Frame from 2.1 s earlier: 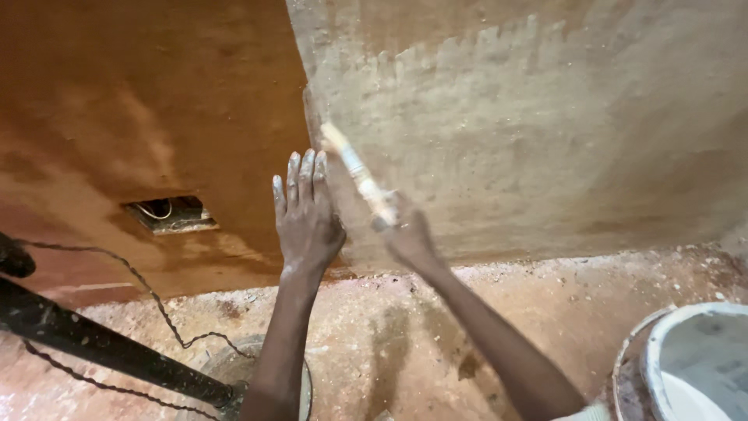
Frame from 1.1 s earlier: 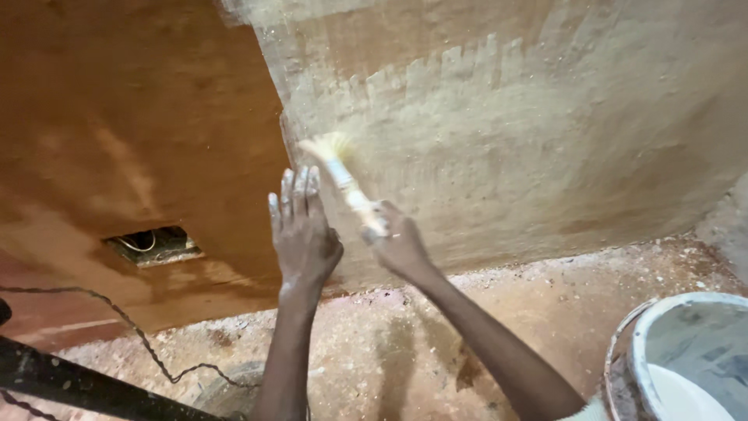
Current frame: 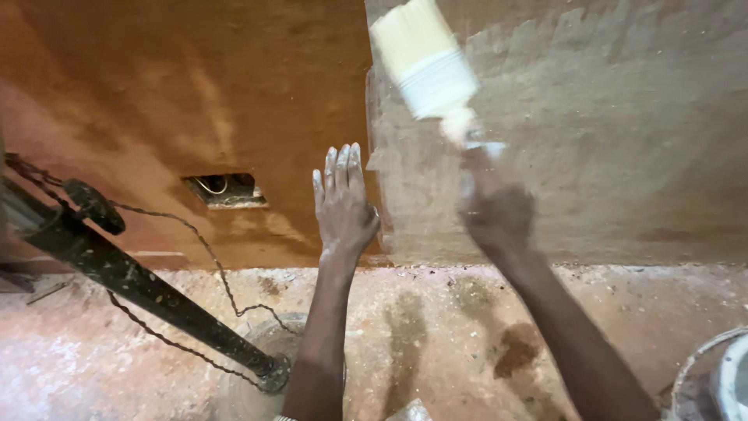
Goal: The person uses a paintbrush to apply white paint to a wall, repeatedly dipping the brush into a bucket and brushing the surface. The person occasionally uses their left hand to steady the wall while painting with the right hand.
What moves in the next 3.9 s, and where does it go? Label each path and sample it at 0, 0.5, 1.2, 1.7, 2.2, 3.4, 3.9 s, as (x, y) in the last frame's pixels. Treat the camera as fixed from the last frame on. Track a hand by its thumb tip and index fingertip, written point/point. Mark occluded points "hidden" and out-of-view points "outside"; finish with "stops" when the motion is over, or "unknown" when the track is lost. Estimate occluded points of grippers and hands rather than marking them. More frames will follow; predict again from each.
paintbrush with pale bristles and wooden handle: (441, 89) (412, 245) (412, 194) (405, 274) (474, 80) (485, 130) (457, 189)
left hand: (362, 207)/(352, 146) (373, 215)/(354, 150) (363, 213)/(363, 160) (358, 227)/(347, 175) (371, 205)/(372, 152) (383, 208)/(387, 155) (392, 216)/(403, 163)
right hand: (475, 179)/(470, 150) (433, 265)/(429, 249) (433, 238)/(427, 206) (418, 287)/(414, 279) (486, 172)/(497, 136) (501, 179)/(498, 184) (470, 227)/(454, 234)

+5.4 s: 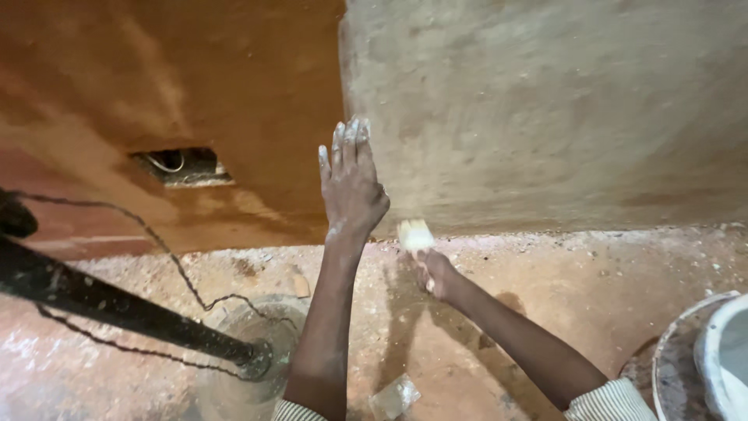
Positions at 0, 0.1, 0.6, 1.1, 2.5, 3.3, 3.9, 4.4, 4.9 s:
paintbrush with pale bristles and wooden handle: (417, 241) (421, 205) (496, 85) (466, 230) (573, 82) (516, 263) outside (553, 197) (677, 84)
left hand: (370, 186)/(359, 123) (377, 185)/(368, 122) (402, 181)/(406, 119) (419, 180)/(425, 119) (464, 180)/(475, 120) (477, 183)/(493, 124) (497, 182)/(514, 125) (540, 180)/(566, 121) (532, 180)/(561, 124)
right hand: (417, 245)/(411, 250) (427, 216)/(421, 223) (497, 143)/(479, 155) (469, 240)/(458, 247) (580, 130)/(558, 150) (517, 254)/(512, 263) outside/(713, 115) (554, 229)/(550, 238) (669, 139)/(652, 159)

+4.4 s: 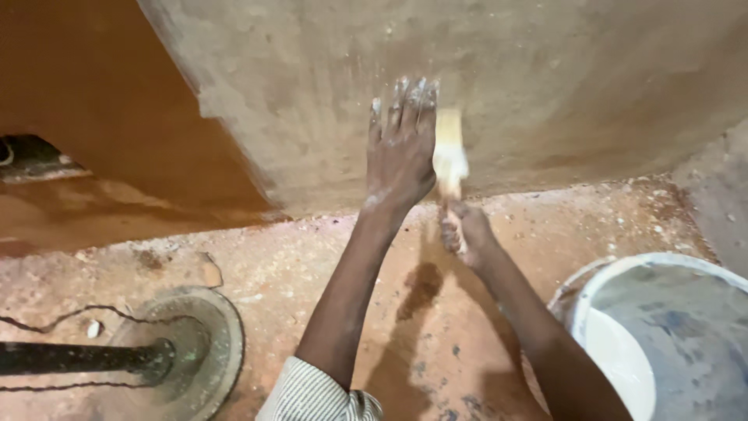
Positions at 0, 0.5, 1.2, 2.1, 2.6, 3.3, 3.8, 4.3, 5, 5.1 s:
paintbrush with pale bristles and wooden handle: (450, 166) (521, 34) (452, 202) (493, 135) outside (534, 190) (641, 4) (575, 111) (613, 131) (675, 141)
left hand: (413, 151)/(430, 83) (404, 152)/(426, 87) (438, 148)/(464, 73) (459, 152)/(486, 76) (459, 155)/(490, 80) (501, 160)/(540, 80) (482, 154)/(514, 79) (387, 165)/(421, 104) (339, 196)/(362, 141) (344, 202)/(365, 150)
right hand: (453, 199)/(449, 210) (520, 100)/(506, 124) (453, 206)/(449, 222) (495, 172)/(493, 185) (588, 70)/(570, 91) (525, 195)/(523, 197) (592, 97)/(589, 115) (543, 162)/(553, 164) (581, 168)/(587, 177) (625, 171)/(630, 185)

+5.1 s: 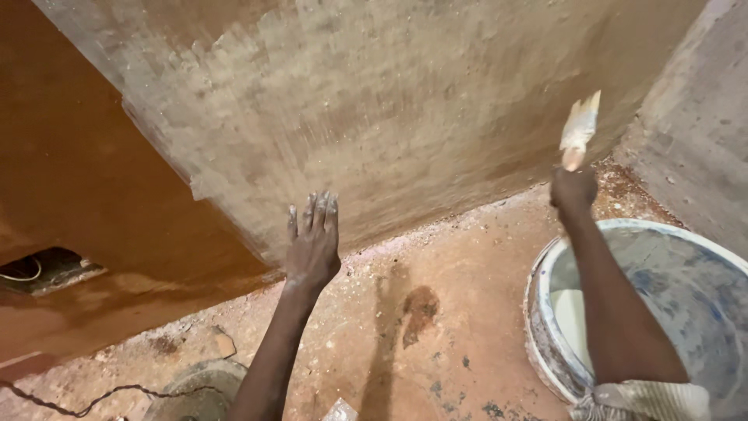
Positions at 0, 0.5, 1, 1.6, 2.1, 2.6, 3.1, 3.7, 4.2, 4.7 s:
paintbrush with pale bristles and wooden handle: (577, 134) (383, 194) (512, 164) (362, 218) (478, 185) (425, 222) (381, 201) (333, 157) (341, 193) (304, 154)
left hand: (321, 243)/(330, 197) (335, 246)/(343, 204) (347, 256)/(353, 213) (337, 254)/(332, 213) (356, 259)/(354, 210) (340, 260)/(337, 217) (319, 259)/(321, 217) (313, 247)/(312, 206) (296, 250)/(298, 209) (290, 255)/(282, 212)
right hand: (549, 167)/(558, 176) (402, 233)/(410, 221) (501, 198)/(512, 199) (381, 254)/(390, 243) (470, 221)/(483, 223) (443, 246)/(454, 243) (395, 214)/(405, 203) (362, 208)/(362, 174) (361, 205)/(362, 192) (339, 198)/(334, 183)

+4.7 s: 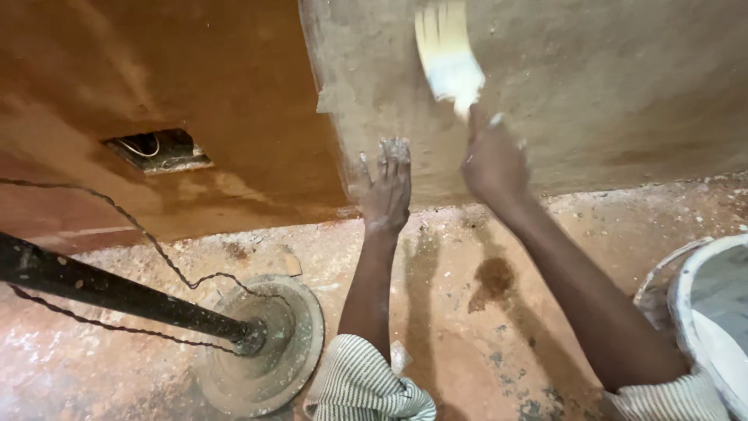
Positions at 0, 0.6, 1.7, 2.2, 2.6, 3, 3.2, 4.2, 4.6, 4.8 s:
paintbrush with pale bristles and wooden handle: (455, 76) (539, 39) outside (523, 179) (638, 18) (592, 72) (559, 173) (656, 50) (643, 104) outside
left hand: (395, 190)/(401, 141) (400, 199)/(408, 147) (447, 203)/(460, 151) (482, 175)/(499, 118) (488, 178)/(509, 125) (504, 170)/(529, 120) (506, 174)/(531, 123) (533, 176)/(558, 118) (541, 178)/(566, 121) (536, 183)/(560, 124)
right hand: (480, 135)/(478, 117) (556, 107)/(568, 77) (611, 71)/(632, 47) (539, 215)/(542, 193) (652, 90)/(668, 71) (604, 136)/(611, 121) (578, 205)/(582, 184) (662, 118)/(674, 97) (666, 137)/(668, 115) outside

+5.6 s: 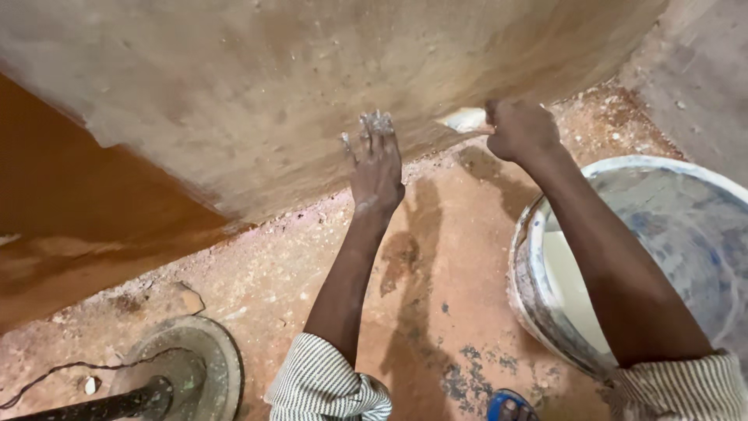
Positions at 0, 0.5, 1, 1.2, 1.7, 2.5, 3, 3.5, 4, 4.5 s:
paintbrush with pale bristles and wooden handle: (467, 119) (524, 7) (423, 155) (414, 49) (390, 97) (402, 27) (360, 170) (337, 151) (241, 53) (309, 221)
left hand: (392, 178)/(385, 115) (352, 192)/(345, 134) (353, 205)/(346, 146) (351, 200)/(340, 145) (343, 203)/(331, 154) (311, 203)/(295, 154) (305, 206)/(302, 154) (309, 201)/(298, 144) (270, 210)/(254, 151) (239, 234)/(219, 180)
right hand: (502, 128)/(493, 114) (517, 15)/(528, 9) (453, 176)/(449, 162) (452, 99)/(454, 83) (419, 154)/(419, 137) (408, 80)/(419, 38) (390, 209)/(386, 188) (361, 181)/(364, 151) (301, 128)/(293, 107) (329, 257)/(330, 234)

